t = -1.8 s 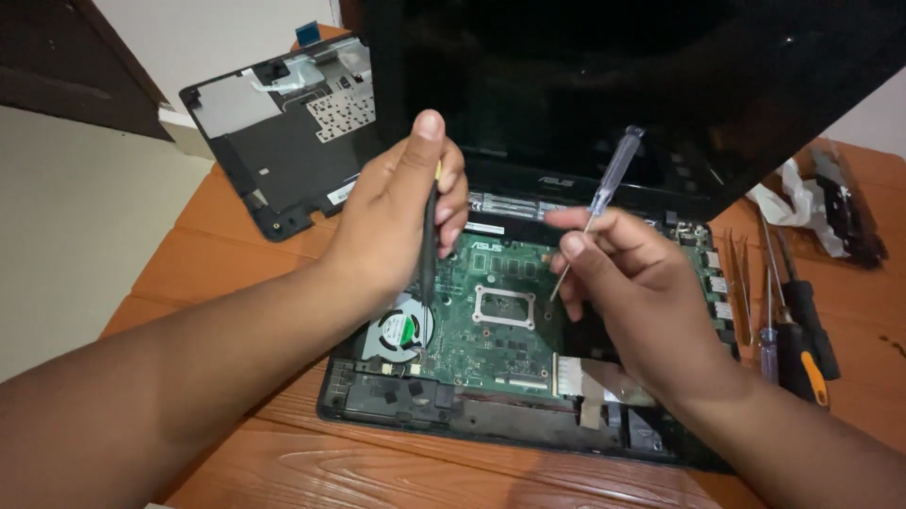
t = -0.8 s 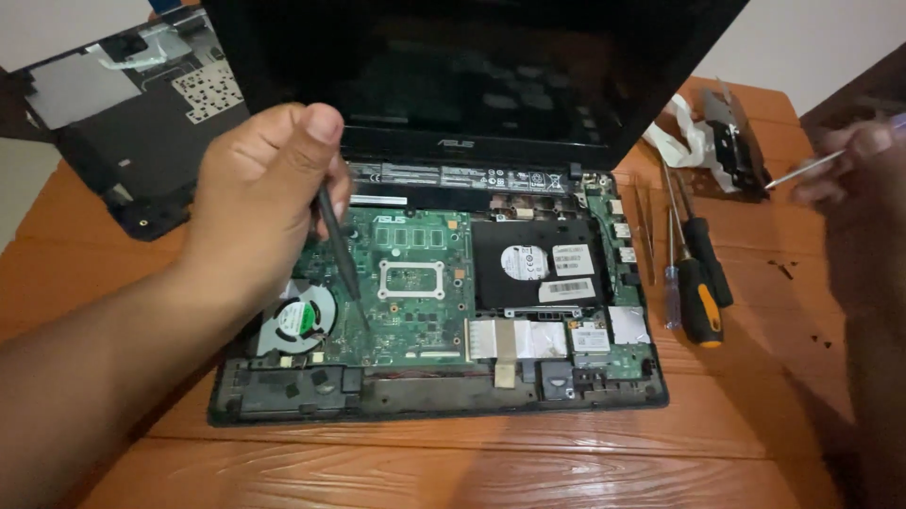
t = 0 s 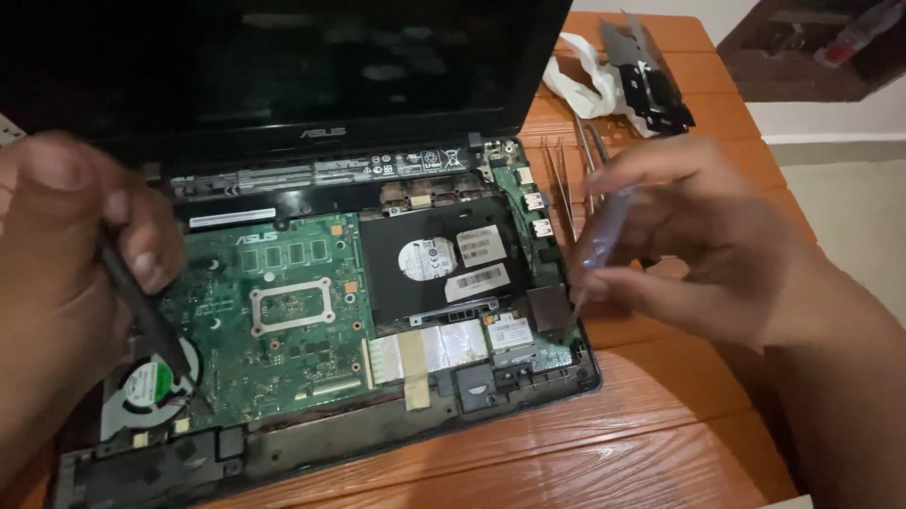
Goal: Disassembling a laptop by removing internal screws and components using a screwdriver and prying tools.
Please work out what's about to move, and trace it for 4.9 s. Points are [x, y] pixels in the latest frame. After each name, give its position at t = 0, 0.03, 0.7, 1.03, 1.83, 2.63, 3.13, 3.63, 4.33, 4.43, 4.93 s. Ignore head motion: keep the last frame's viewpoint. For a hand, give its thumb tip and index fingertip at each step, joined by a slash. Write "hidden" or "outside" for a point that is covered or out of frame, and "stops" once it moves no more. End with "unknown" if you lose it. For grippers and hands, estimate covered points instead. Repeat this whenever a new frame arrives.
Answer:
clear purple-handled screwdriver: [590, 266] [603, 263] [555, 228] [535, 213] [282, 365] [254, 258] [138, 186] [62, 155] [71, 180] [77, 184] [87, 192]
black pry tool with yellow cap: [142, 308] [143, 306] [116, 266] [101, 244] [229, 341] [240, 282] [354, 211] [262, 231] [205, 387] [216, 393] [258, 407]
left hand: [63, 146]/[117, 215] [61, 147]/[117, 212] [87, 115]/[120, 169] outside/[89, 170] [81, 318]/[193, 277] [168, 179]/[232, 195] [47, 108]/[127, 129] outside/[43, 91] outside/[62, 114] outside/[72, 116] outside/[85, 124]
right hand: [606, 283]/[616, 182] [622, 276]/[651, 168] unknown

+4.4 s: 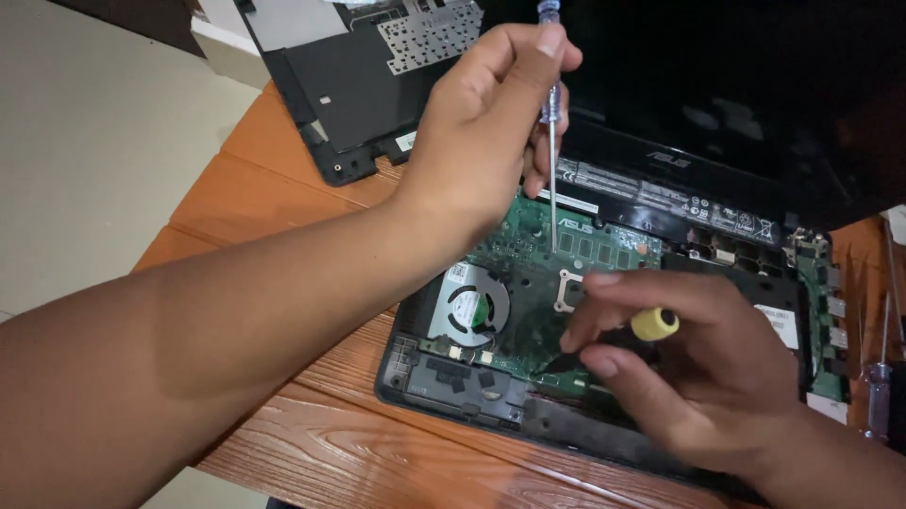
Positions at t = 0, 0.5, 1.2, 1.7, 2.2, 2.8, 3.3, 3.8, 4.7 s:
clear purple-handled screwdriver: [551, 122] [557, 131] [561, 133] [559, 135] [563, 144] [564, 150] [559, 143] [562, 153] [581, 243]
black pry tool with yellow cap: [602, 348] [599, 373] [574, 382] [590, 358] [595, 346] [601, 327] [592, 338] [588, 338] [581, 362]
left hand: [550, 42]/[573, 65] [559, 50]/[580, 76] [565, 52]/[587, 81] [564, 56]/[585, 81] [575, 63]/[595, 94] [575, 70]/[599, 98] [574, 62]/[594, 90] [581, 74]/[599, 95] [645, 197]/[624, 206]
right hand: [594, 352]/[597, 276] [584, 393]/[583, 319] [584, 419]/[596, 362] [595, 365]/[586, 316] [581, 357]/[593, 310] [587, 339]/[595, 285] [567, 354]/[579, 318] [567, 364]/[595, 295] [566, 393]/[641, 325]

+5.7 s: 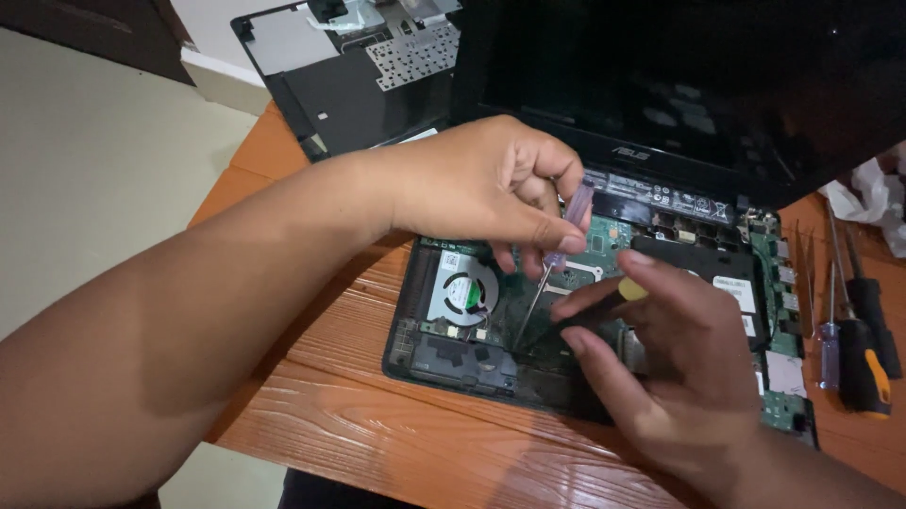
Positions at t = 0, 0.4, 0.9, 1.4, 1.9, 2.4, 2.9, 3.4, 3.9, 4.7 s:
clear purple-handled screwdriver: [553, 264] [554, 266] [557, 265] [562, 260] [560, 255] [557, 257] [559, 255] [568, 240] [572, 144] [574, 137]
black pry tool with yellow cap: [583, 317] [586, 308] [589, 312] [590, 309] [597, 312] [584, 329] [590, 318] [634, 322] [540, 370] [529, 366]
left hand: [584, 250]/[573, 234] [587, 248]/[575, 232] [587, 249]/[580, 233] [591, 239]/[585, 226] [593, 234]/[582, 223] [592, 235]/[582, 225] [593, 237]/[583, 225] [594, 218]/[586, 205] [577, 107]/[576, 100] [575, 98]/[572, 93]
right hand: [576, 335]/[617, 251] [574, 335]/[626, 248] [583, 329]/[618, 247] [584, 330]/[624, 252] [586, 331]/[629, 255] [585, 339]/[638, 269] [576, 339]/[613, 268] [627, 339]/[734, 251] [556, 370]/[526, 348] [533, 363]/[526, 353]

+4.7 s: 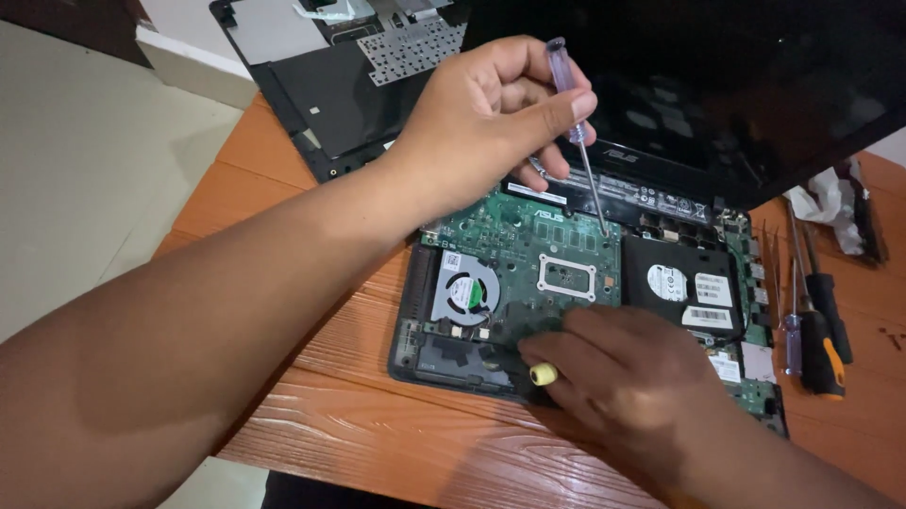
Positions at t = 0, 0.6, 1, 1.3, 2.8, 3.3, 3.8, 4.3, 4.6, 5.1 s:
clear purple-handled screwdriver: [580, 140] [579, 144] [584, 145] [600, 159] [612, 202] [613, 200] [614, 204] [613, 209] [616, 213] [612, 194]
black pry tool with yellow cap: [532, 363] [529, 357] [588, 300] [647, 312] [617, 340] [633, 347] [612, 351] [614, 354] [610, 343] [621, 335]
left hand: [585, 103]/[579, 97] [588, 105]/[582, 101] [590, 105]/[582, 102] [610, 130]/[606, 122] [623, 172]/[615, 161] [624, 172]/[618, 161] [626, 174]/[617, 168] [625, 179]/[618, 175] [630, 185]/[622, 178] [621, 161]/[618, 155]
right hand: [536, 361]/[529, 351] [535, 371]/[536, 352] [588, 315]/[580, 304] [632, 331]/[630, 322] [621, 348]/[615, 342] [641, 352]/[622, 340] [624, 357]/[605, 339] [628, 350]/[611, 338] [619, 348]/[607, 338] [624, 350]/[613, 343]

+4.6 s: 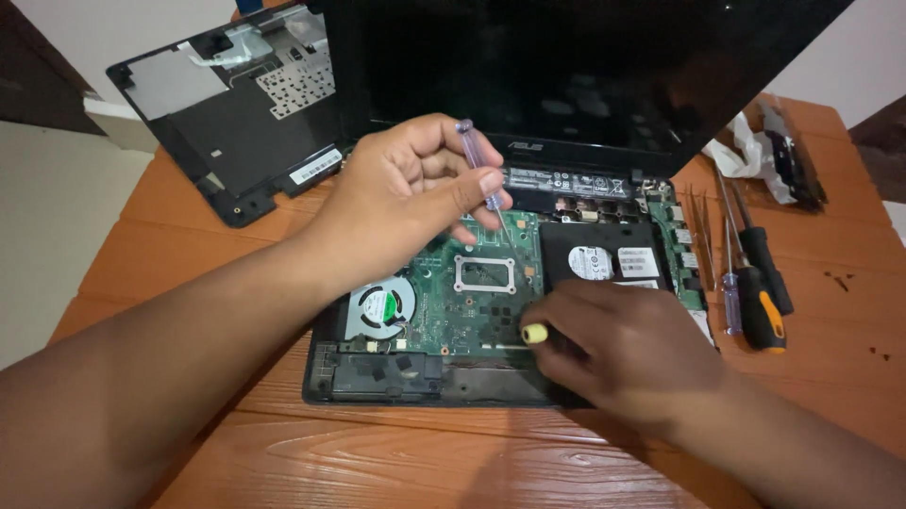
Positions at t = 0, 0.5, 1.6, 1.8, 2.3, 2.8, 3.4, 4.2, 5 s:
clear purple-handled screwdriver: [495, 208] [486, 190] [487, 187] [487, 189] [486, 189] [489, 189] [490, 191] [490, 190] [497, 205]
black pry tool with yellow cap: [532, 335] [545, 326] [545, 360] [548, 354] [550, 347] [551, 348] [549, 350] [552, 345] [583, 344]
left hand: [500, 178]/[496, 173] [483, 157]/[486, 151] [486, 156]/[488, 146] [487, 155]/[487, 148] [487, 156]/[489, 148] [488, 159]/[490, 149] [490, 159]/[490, 150] [491, 159]/[490, 151] [501, 176]/[498, 166]
right hand: [541, 340]/[529, 331] [549, 340]/[538, 334] [560, 347]/[523, 339] [567, 343]/[534, 336] [567, 342]/[536, 324] [567, 347]/[539, 335] [568, 347]/[531, 335] [570, 345]/[540, 338] [587, 345]/[569, 317]

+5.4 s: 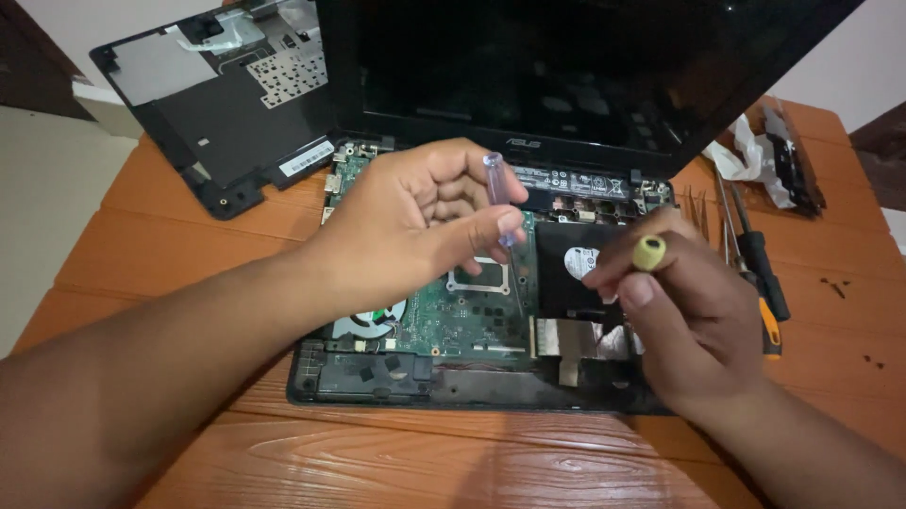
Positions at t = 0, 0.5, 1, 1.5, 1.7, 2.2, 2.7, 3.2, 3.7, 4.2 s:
clear purple-handled screwdriver: [508, 245] [506, 250] [512, 261] [512, 261] [513, 262] [513, 265] [512, 261] stops
black pry tool with yellow cap: [623, 280] [581, 294] [581, 297] [577, 318] [578, 320] [573, 300] [567, 305] [565, 303] [567, 303] [567, 311]
left hand: [518, 220]/[519, 203] [521, 228]/[522, 209] [527, 242]/[529, 220] [528, 240]/[530, 223] [528, 243]/[530, 224] [529, 251]/[531, 226] [527, 242]/[528, 222] stops
right hand: [633, 272]/[592, 281] [600, 264]/[580, 281] [596, 272]/[576, 285] [584, 312]/[577, 313] [562, 325]/[559, 314] [537, 319]/[542, 304] [529, 331]/[559, 241] [550, 332]/[580, 238] [572, 314]/[588, 245] [569, 322]/[583, 238]

